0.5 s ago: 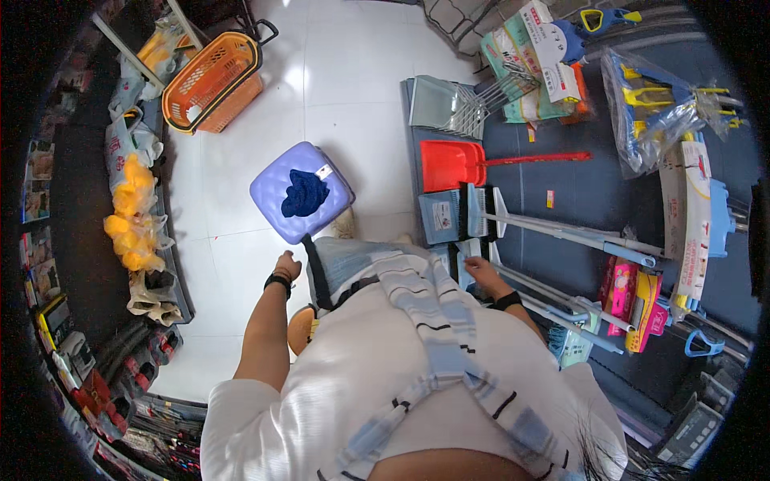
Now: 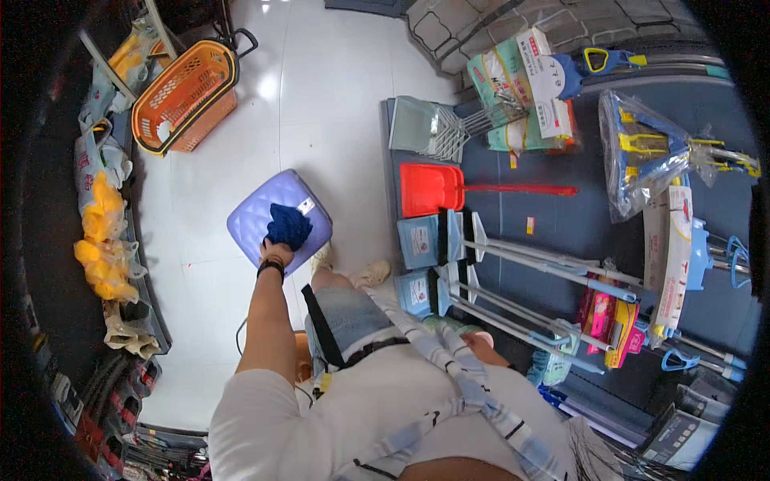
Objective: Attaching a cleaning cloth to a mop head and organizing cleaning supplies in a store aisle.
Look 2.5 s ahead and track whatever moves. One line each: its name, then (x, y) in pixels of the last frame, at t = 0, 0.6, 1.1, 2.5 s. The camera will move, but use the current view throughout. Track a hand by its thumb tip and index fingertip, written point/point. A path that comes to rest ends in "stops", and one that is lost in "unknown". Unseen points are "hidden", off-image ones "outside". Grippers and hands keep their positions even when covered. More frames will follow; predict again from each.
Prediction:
dark blue cleaning cloth: (288, 225) (293, 239) (289, 327) (236, 370)
left hand: (292, 251)/(290, 244) (303, 259)/(280, 243) (295, 347)/(287, 350) (255, 381)/(255, 379)
right hand: (459, 342)/(458, 338) (448, 322)/(448, 317) (423, 234)/(415, 223) unknown

